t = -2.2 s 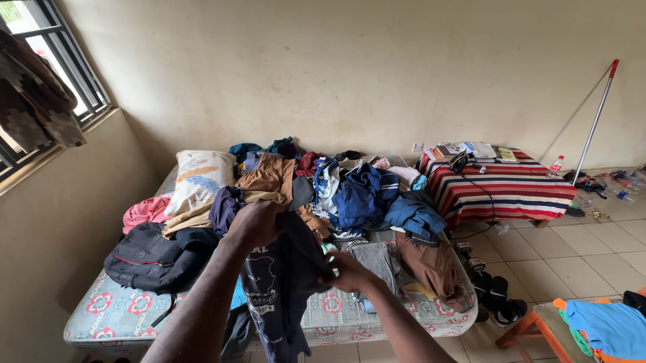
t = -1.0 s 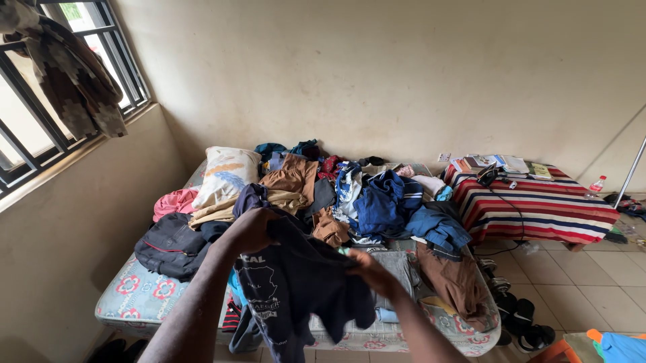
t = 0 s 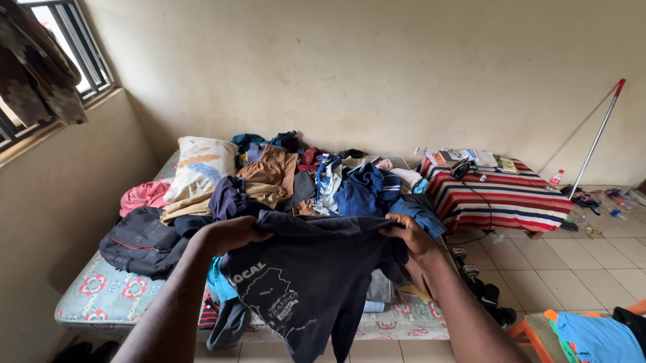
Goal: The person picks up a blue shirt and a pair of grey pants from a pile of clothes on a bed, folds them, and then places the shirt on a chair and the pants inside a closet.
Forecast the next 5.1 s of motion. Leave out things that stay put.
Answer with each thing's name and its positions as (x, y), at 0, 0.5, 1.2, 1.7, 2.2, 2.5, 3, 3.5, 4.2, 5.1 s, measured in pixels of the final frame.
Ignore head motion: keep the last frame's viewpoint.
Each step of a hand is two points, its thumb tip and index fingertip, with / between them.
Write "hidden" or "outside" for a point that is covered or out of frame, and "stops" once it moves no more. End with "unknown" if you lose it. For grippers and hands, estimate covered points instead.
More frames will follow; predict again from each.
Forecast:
navy blue printed shirt: (311, 274) (310, 283) (307, 265) (318, 260) (320, 302) (332, 303) (354, 291) (313, 243) (320, 271) (352, 260)
left hand: (273, 238)/(268, 239) (299, 205)/(305, 214) (285, 209)/(275, 203) (303, 268)/(303, 255) (314, 262)/(317, 260) (323, 262)/(333, 256) (296, 233)/(299, 233) (278, 243)/(302, 253) (313, 246)/(312, 243) (316, 245)/(328, 253)
right hand: (382, 231)/(380, 229) (325, 240)/(323, 219) (336, 222)/(326, 215) (357, 202)/(343, 202) (365, 250)/(376, 244) (349, 299)/(330, 244) (365, 263)/(359, 253) (332, 221)/(320, 218) (342, 244)/(349, 238) (380, 247)/(372, 223)

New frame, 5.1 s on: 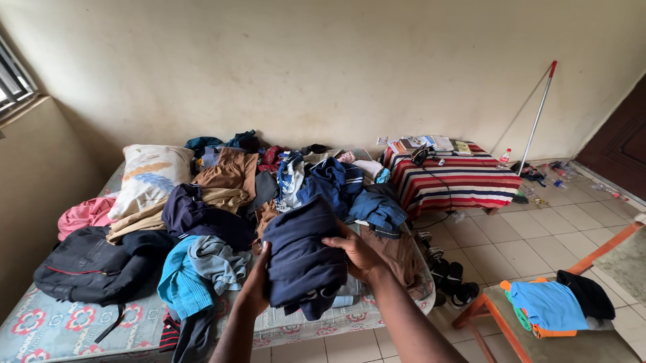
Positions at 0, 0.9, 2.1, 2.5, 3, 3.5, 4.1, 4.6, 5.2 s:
navy blue printed shirt: (304, 257) (348, 329) outside outside outside outside outside outside outside
left hand: (266, 246)/(283, 252) (351, 291)/(361, 289) outside outside outside outside outside outside outside
right hand: (325, 242)/(320, 217) (362, 310)/(367, 272) outside outside outside outside outside outside outside

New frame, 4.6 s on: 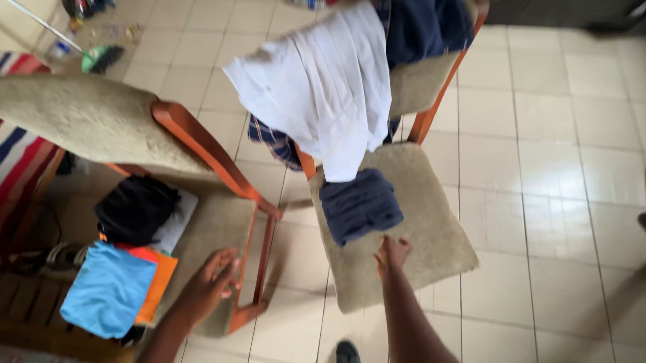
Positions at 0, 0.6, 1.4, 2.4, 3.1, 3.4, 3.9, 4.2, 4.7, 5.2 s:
left hand: (237, 264)/(237, 255) (144, 341)/(164, 322) outside unknown
right hand: (382, 240)/(398, 239) (278, 252)/(278, 252) outside unknown

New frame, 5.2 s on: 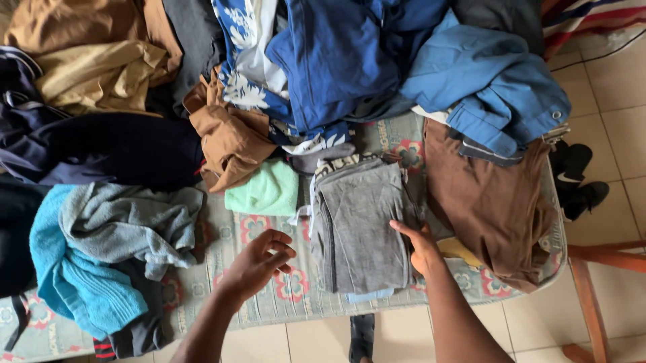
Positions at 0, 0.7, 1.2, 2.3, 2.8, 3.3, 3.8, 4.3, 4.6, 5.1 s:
folded stack of grey pants: (361, 228) (346, 243) (345, 248) outside hidden hidden hidden hidden hidden hidden
left hand: (288, 255)/(289, 243) (293, 257)/(288, 239) (285, 267)/(280, 246) outside/(276, 310) unknown
right hand: (393, 227)/(412, 215) (365, 251)/(370, 241) (370, 254)/(366, 245) outside unknown

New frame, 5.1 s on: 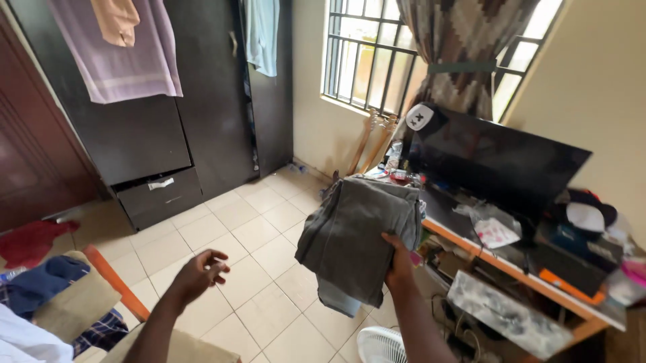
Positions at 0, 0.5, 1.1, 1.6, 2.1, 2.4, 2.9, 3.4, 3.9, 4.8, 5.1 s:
folded stack of grey pants: (358, 239) (357, 194) (326, 137) (303, 111) (296, 87) (290, 76) (293, 69) (302, 72) (300, 75) (285, 70) (276, 77)
dark wooden closet door: (215, 98) (215, 98) (215, 98) (215, 98) (215, 98) (215, 98) (215, 98) (215, 98) (198, 74) (209, 55) (195, 61)
left hand: (222, 261)/(227, 258) (247, 219)/(251, 217) (236, 147)/(243, 148) (231, 119)/(236, 127) (235, 109)/(238, 114) (231, 96)/(234, 99) (240, 75)/(239, 77) (236, 52)/(229, 50) (236, 45)/(230, 44) (235, 44)/(235, 52) (208, 58)/(209, 65)
right hand: (385, 233)/(381, 227) (379, 187)/(377, 187) (342, 131)/(338, 131) (316, 106)/(311, 107) (307, 83)/(302, 85) (301, 72)/(297, 75) (301, 64)/(299, 68) (310, 70)/(306, 74) (310, 73)/(306, 79) (294, 67)/(290, 74) (286, 73)/(281, 79)

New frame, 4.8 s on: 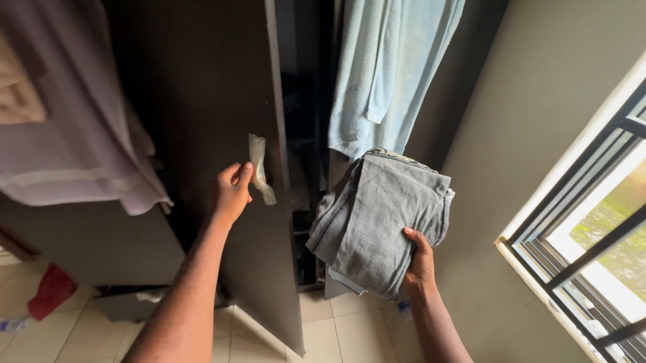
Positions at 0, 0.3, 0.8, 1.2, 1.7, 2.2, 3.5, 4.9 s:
folded stack of grey pants: (381, 222) (339, 255) (297, 273) (271, 262) (244, 232) (220, 208) (182, 225) (193, 186)
dark wooden closet door: (220, 156) (174, 176) (59, 203) (25, 195) stops
left hand: (253, 165)/(253, 179) (156, 209)/(165, 217) outside (126, 255)/(124, 252) (179, 238)/(182, 262) (131, 223)/(178, 215) (199, 274)/(205, 277) (145, 306)/(154, 305)
right hand: (406, 231)/(394, 226) (367, 261)/(358, 251) (326, 277)/(320, 265) (301, 263)/(295, 255) (265, 230)/(264, 224) (242, 213)/(242, 205) (215, 221)/(222, 201) (193, 243)/(191, 239)

